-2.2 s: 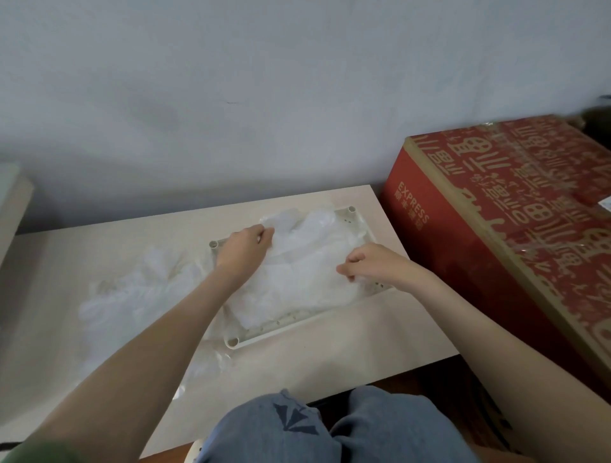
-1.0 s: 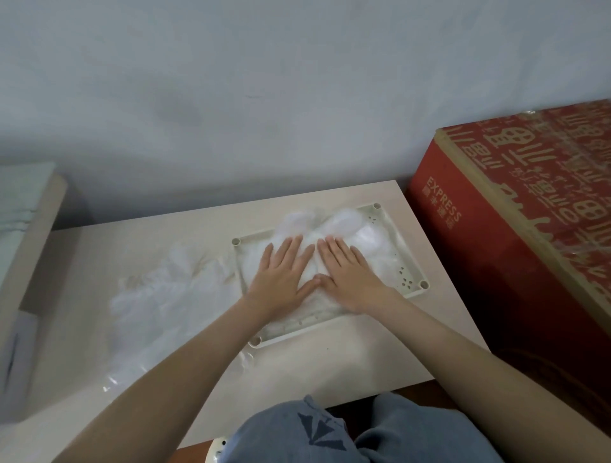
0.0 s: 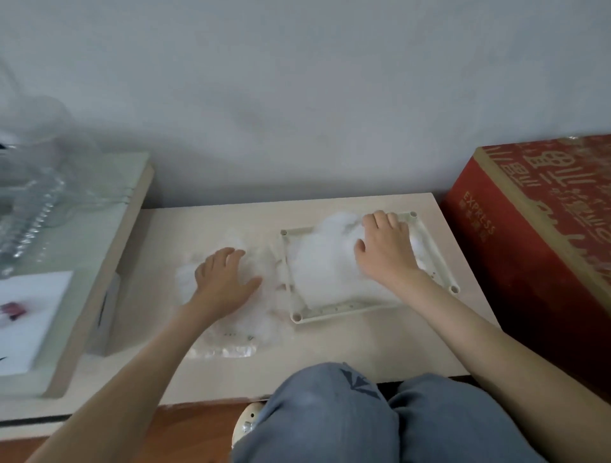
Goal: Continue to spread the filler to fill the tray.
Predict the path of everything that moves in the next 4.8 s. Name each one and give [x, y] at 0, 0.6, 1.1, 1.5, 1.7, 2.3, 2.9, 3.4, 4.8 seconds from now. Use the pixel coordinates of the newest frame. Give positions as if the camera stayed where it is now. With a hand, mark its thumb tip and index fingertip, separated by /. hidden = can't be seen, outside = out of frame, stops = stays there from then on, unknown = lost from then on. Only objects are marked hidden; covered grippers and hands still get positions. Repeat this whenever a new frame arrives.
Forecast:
clear plastic glove: hidden [230, 285] [335, 247] [366, 256] [366, 259] [359, 262] [357, 261] [361, 263] [365, 263]
left hand: [258, 273]/[242, 248] [209, 273]/[205, 279] [317, 263]/[311, 259] [341, 241]/[327, 237] [333, 250]/[338, 251] [331, 238]/[335, 242] [322, 233]/[310, 218] [348, 264]/[333, 253] [356, 272]/[344, 232]
right hand: [364, 240]/[367, 229] [276, 255]/[283, 288] [323, 228]/[308, 225] [368, 235]/[349, 221] [377, 233]/[360, 225] [371, 255]/[364, 250] [383, 248]/[377, 246] [387, 249]/[378, 248] [396, 247]/[392, 252]

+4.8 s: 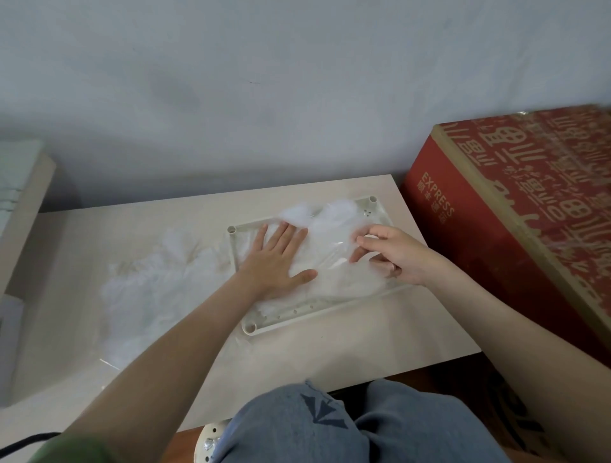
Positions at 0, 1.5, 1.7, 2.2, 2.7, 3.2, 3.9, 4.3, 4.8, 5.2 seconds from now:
clear plastic glove: [327, 258] [314, 255] [317, 257] [311, 259] [311, 259] hidden hidden hidden hidden hidden
clear plastic glove: hidden hidden hidden hidden hidden [175, 303] [184, 294] [242, 248] [290, 241] [316, 254]
left hand: [316, 270]/[303, 224] [319, 281]/[301, 220] [319, 281]/[303, 221] [286, 240]/[288, 232] [209, 294]/[182, 289] [170, 308]/[168, 300] [167, 271]/[164, 278] [265, 274]/[258, 276] [271, 253]/[274, 263] [278, 258]/[289, 254]
right hand: [358, 239]/[354, 244] [320, 250]/[330, 222] [331, 247]/[342, 220] [338, 242]/[340, 237] [280, 264]/[275, 252] [248, 291]/[248, 282] [222, 283]/[248, 289] [254, 241]/[245, 248] [312, 225]/[303, 226] [330, 235]/[333, 223]

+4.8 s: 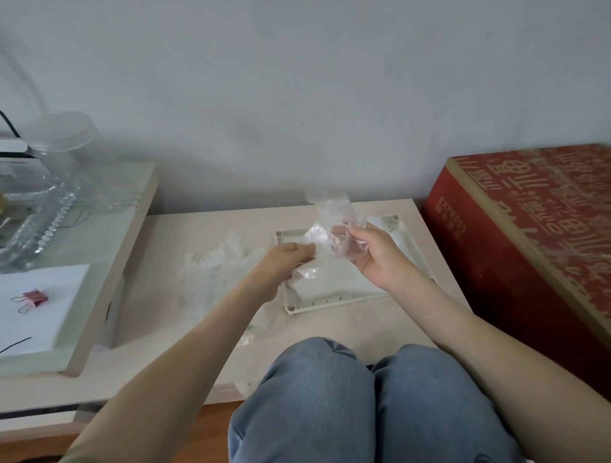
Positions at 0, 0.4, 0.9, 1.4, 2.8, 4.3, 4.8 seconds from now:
clear plastic glove: [329, 237] [348, 252] [344, 258] [345, 256] [344, 251] [358, 260] [356, 259]
left hand: [315, 245]/[315, 255] [317, 254]/[326, 251] [328, 234]/[327, 241] [330, 247]/[329, 238] [314, 217]/[319, 229] [340, 268]/[330, 239] [340, 270]/[325, 238]
right hand: [347, 225]/[340, 225] [359, 237]/[362, 230] [363, 236]/[360, 239] [368, 232]/[362, 234] [371, 233]/[368, 239] [403, 236]/[401, 246] [410, 237]/[408, 225]

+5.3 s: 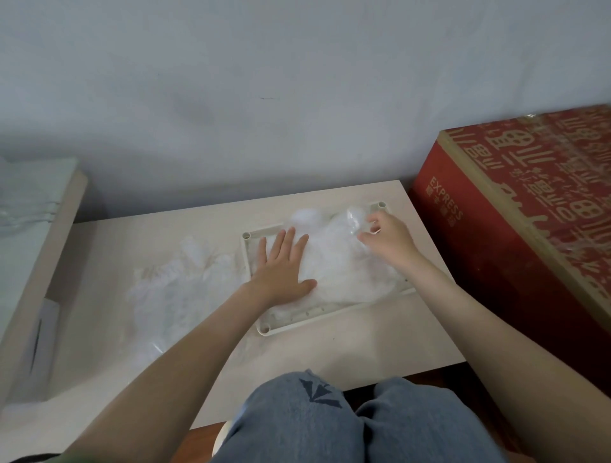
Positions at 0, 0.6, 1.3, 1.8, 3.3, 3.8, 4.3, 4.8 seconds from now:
left hand: [314, 277]/[302, 232] [316, 267]/[317, 241] [328, 279]/[300, 221] [322, 274]/[304, 232] [311, 260]/[301, 245] [318, 259]/[303, 224] [318, 247]/[304, 224] [265, 260]/[274, 235]
right hand: [359, 232]/[365, 220] [348, 235]/[357, 241] [337, 267]/[346, 261] [355, 269]/[356, 274] [324, 256]/[329, 230] [350, 249]/[365, 223] [352, 240]/[356, 233] [328, 248]/[317, 245]

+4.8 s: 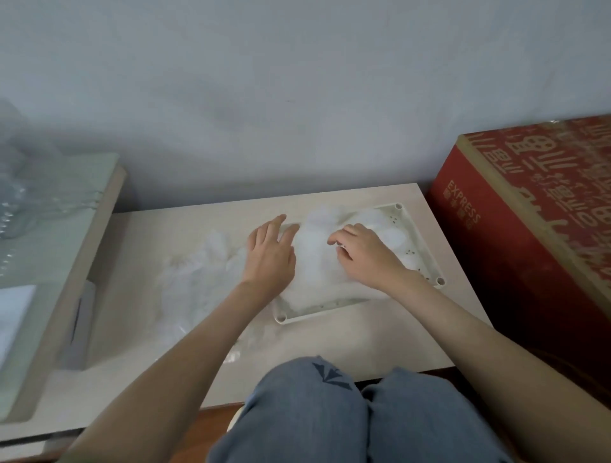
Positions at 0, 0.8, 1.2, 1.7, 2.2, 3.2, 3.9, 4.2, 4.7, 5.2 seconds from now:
clear plastic glove: hidden [208, 298] [212, 304] [259, 270] [329, 255] [347, 262] [350, 260] [343, 256] [331, 259] [337, 256]
left hand: [282, 254]/[291, 231] [182, 305]/[188, 307] [188, 318]/[194, 314] [246, 251]/[241, 253] [285, 237]/[272, 224] [297, 265]/[314, 241] [312, 247]/[339, 241] [298, 247]/[320, 234] [291, 251]/[289, 239] [290, 245]/[294, 238]
right hand: [343, 245]/[332, 242] [276, 284]/[271, 277] [283, 290]/[280, 285] [258, 253]/[266, 268] [335, 244]/[324, 236] [371, 250]/[378, 248] [340, 238]/[340, 185] [339, 228]/[349, 231] [332, 253]/[337, 220] [355, 229]/[353, 235]

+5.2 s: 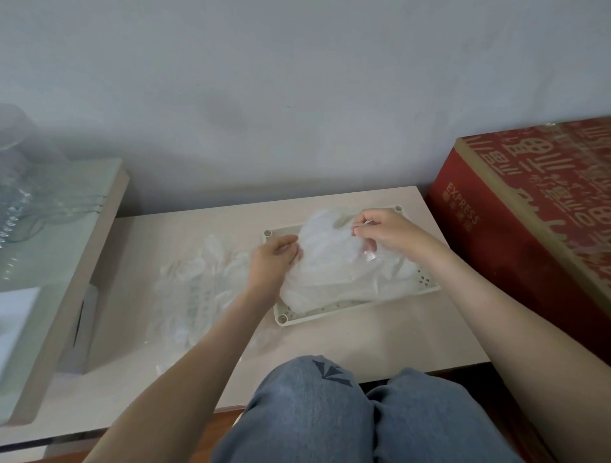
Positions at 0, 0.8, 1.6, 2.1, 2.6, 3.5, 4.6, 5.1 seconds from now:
clear plastic glove: [339, 258] [349, 255] [357, 256] [357, 257] [355, 255] [342, 255] stops
left hand: [293, 247]/[297, 240] [337, 267]/[331, 243] [330, 267]/[320, 240] [335, 260]/[325, 247] [332, 264]/[324, 255] [338, 260]/[324, 227] [339, 257]/[323, 232] [251, 268]/[243, 257]
right hand: [357, 231]/[355, 237] [356, 232]/[372, 219] [388, 210]/[385, 222] [376, 239]/[378, 239] [378, 223]/[376, 218] [355, 237]/[354, 214] [370, 232]/[372, 223] [331, 249]/[321, 239]

